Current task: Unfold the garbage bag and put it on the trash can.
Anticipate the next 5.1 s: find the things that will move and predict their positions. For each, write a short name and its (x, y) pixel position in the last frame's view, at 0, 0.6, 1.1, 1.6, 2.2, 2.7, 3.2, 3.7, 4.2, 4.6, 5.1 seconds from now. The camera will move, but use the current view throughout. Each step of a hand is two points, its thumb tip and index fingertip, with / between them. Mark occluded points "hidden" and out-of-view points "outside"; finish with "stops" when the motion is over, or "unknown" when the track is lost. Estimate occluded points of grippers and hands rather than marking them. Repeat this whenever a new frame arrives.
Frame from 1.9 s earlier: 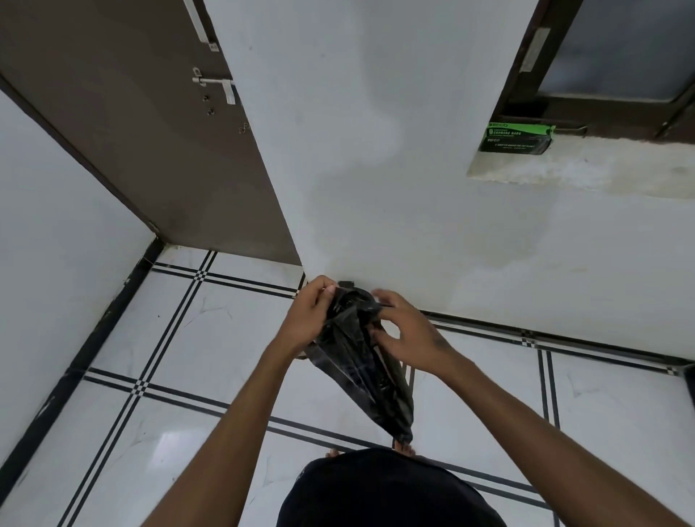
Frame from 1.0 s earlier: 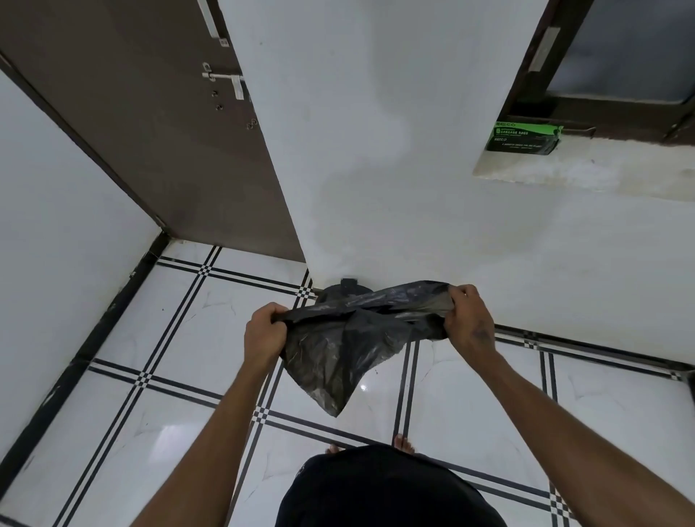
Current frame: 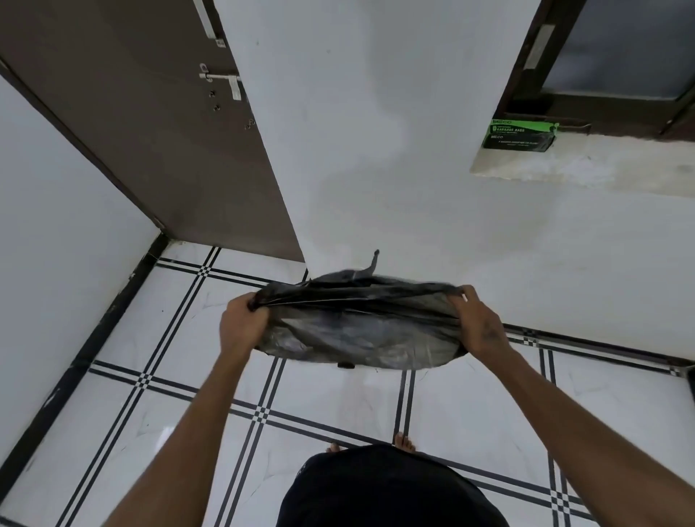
black garbage bag: (358, 323) (360, 310) (367, 314) (359, 330) (366, 340) (337, 288) (308, 334) (306, 299) (300, 289) (313, 286) (313, 302)
left hand: (262, 315)/(271, 308) (268, 324)/(276, 317) (255, 324)/(266, 309) (260, 329)/(264, 322) (297, 321)/(305, 333) (259, 327)/(264, 329) (223, 313)/(234, 306) (228, 335)/(233, 323) (221, 268)/(234, 270) (223, 305)/(226, 304) (229, 281)/(243, 262)
right hand: (460, 317)/(449, 296) (450, 312)/(453, 304) (470, 339)/(472, 316) (464, 316)/(464, 321) (445, 322)/(429, 319) (409, 303)/(404, 286) (386, 317)/(381, 320) (382, 324)/(386, 326) (381, 275)/(378, 274) (397, 311)/(398, 301) (392, 297)/(396, 291)

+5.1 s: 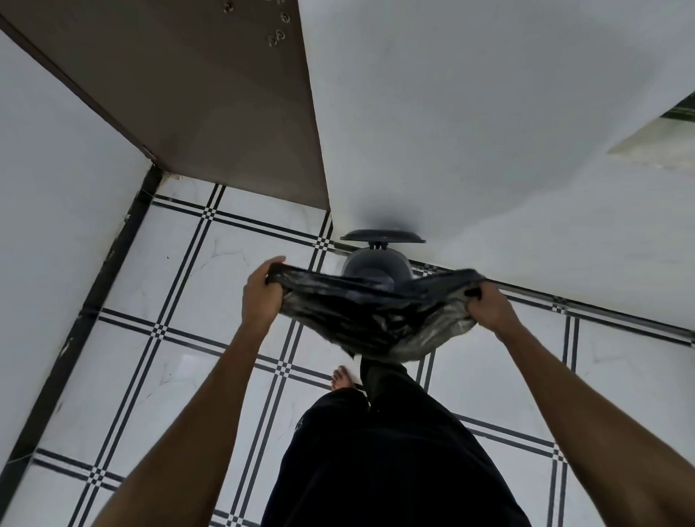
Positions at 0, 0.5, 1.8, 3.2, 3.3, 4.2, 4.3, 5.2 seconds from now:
black garbage bag: (375, 312) (380, 298) (375, 315) (380, 301) (379, 296) (379, 281) stops
left hand: (273, 285)/(286, 258) (284, 327)/(287, 314) (285, 284)/(291, 279) (329, 278)/(332, 276) (330, 271)/(331, 270) (338, 262)/(349, 252) (339, 257)/(346, 247) (338, 293)/(340, 293)
right hand: (468, 307)/(469, 294) (465, 323)/(468, 326) (458, 313)/(459, 302) (429, 314)/(434, 293) (425, 306)/(430, 286) (417, 268)/(412, 259) (420, 266)/(415, 258) (418, 296)/(411, 280)

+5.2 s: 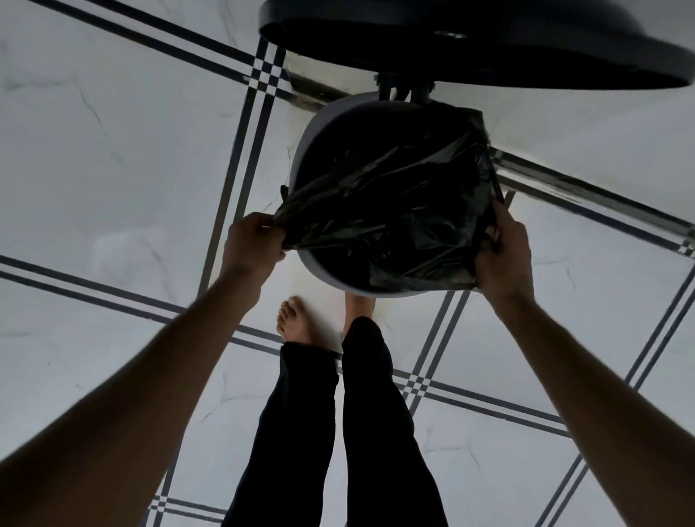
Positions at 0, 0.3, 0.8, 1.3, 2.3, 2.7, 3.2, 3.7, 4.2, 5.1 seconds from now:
black garbage bag: (404, 201) (404, 213) (380, 212) (388, 215) (385, 194) (381, 197) (386, 198) (386, 200) (384, 201) (386, 194)
left hand: (282, 227)/(287, 227) (273, 235)/(278, 234) (241, 210)/(249, 229) (267, 214)/(247, 176) (297, 146)/(293, 162) (286, 159)/(295, 158) (268, 201)/(268, 188) (265, 220)/(301, 234) (288, 262)/(300, 260) (270, 246)/(306, 253)
right hand: (491, 250)/(476, 201) (462, 276)/(488, 205) (448, 275)/(492, 213) (487, 249)/(487, 202) (472, 136)/(458, 130) (473, 132)/(477, 141) (497, 228)/(499, 228) (467, 249)/(443, 240) (477, 259)/(455, 262) (494, 267)/(458, 268)

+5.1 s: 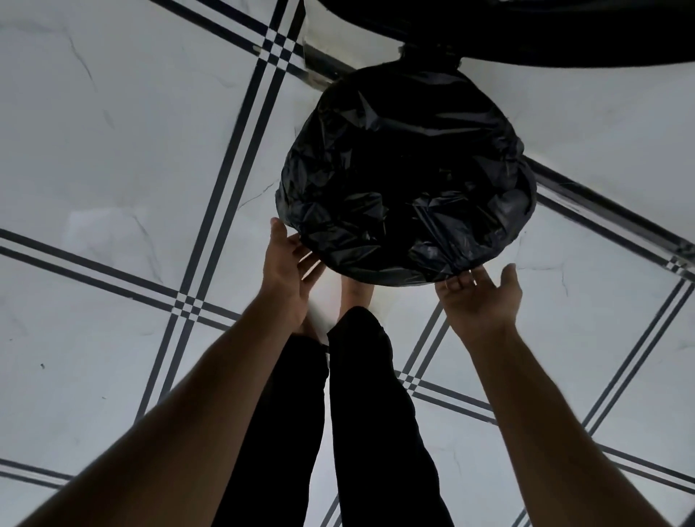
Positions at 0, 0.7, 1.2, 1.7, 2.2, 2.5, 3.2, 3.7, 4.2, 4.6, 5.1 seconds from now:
black garbage bag: (404, 176) (406, 174) (397, 176) (392, 191) (389, 190) (393, 199) (390, 188) (403, 187) (396, 189) (401, 182) (401, 181)
left hand: (277, 220)/(313, 233) (278, 210)/(292, 216) (435, 201)/(422, 177) (396, 193)/(383, 187) (412, 166)/(403, 170) (416, 227)/(405, 209) (400, 165)/(400, 167) (358, 93)/(357, 75) (331, 86)/(331, 102) (292, 158)/(301, 155) (286, 233)/(286, 225)
right hand: (506, 262)/(471, 260) (518, 251)/(524, 239) (477, 240)/(489, 185) (469, 234)/(489, 173) (469, 237)/(485, 175) (465, 241)/(483, 180) (468, 233)/(478, 181) (496, 112)/(482, 109) (499, 88)/(484, 108) (523, 222)/(518, 220) (495, 232)/(471, 225)

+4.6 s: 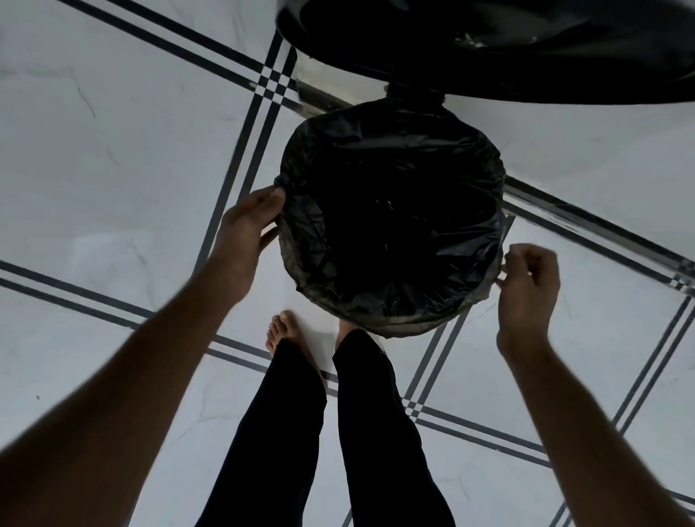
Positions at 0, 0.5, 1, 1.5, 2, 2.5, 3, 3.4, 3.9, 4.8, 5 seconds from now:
left hand: (282, 195)/(291, 191) (279, 265)/(278, 258) (307, 304)/(317, 280) (311, 284)/(304, 284) (261, 251)/(305, 267) (295, 247)/(299, 252) (288, 239)/(307, 238) (294, 238)/(257, 209) (293, 242)/(296, 223) (261, 222)/(292, 228) (262, 223)/(291, 226)
right hand: (515, 251)/(510, 249) (488, 261)/(464, 253) (453, 312)/(450, 298) (429, 306)/(442, 290) (498, 279)/(463, 272) (540, 251)/(472, 242) (527, 244)/(460, 238) (486, 262)/(512, 239) (494, 259)/(483, 252) (519, 245)/(485, 246) (514, 234)/(488, 238)

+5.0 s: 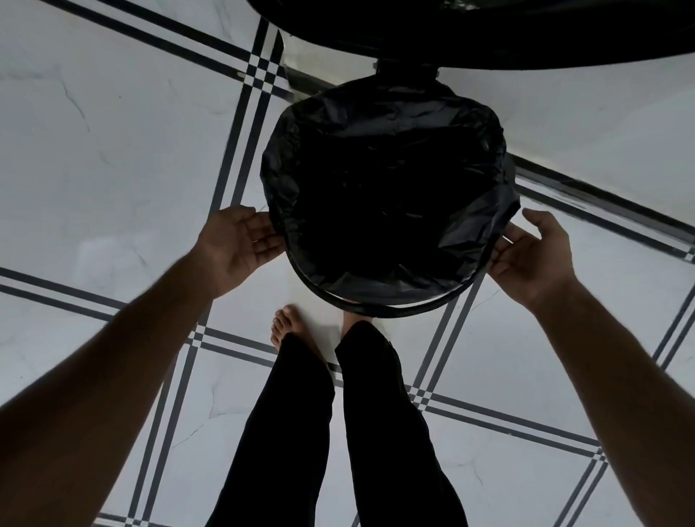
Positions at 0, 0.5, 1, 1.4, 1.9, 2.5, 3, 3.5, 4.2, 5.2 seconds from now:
left hand: (255, 216)/(286, 218) (280, 243)/(295, 228) (279, 227)/(278, 228) (282, 221)/(289, 217) (284, 212)/(272, 195) (280, 180)/(285, 200) (287, 173)/(294, 162) (284, 159)/(281, 184) (327, 80)/(327, 97) (274, 153)/(285, 147)
right hand: (518, 213)/(490, 218) (512, 203)/(501, 206) (513, 199)/(503, 197) (495, 213)/(498, 193) (499, 212)/(508, 187) (499, 184)/(503, 190) (498, 190)/(493, 175) (495, 162)/(496, 152) (460, 89)/(457, 103) (522, 173)/(519, 172)

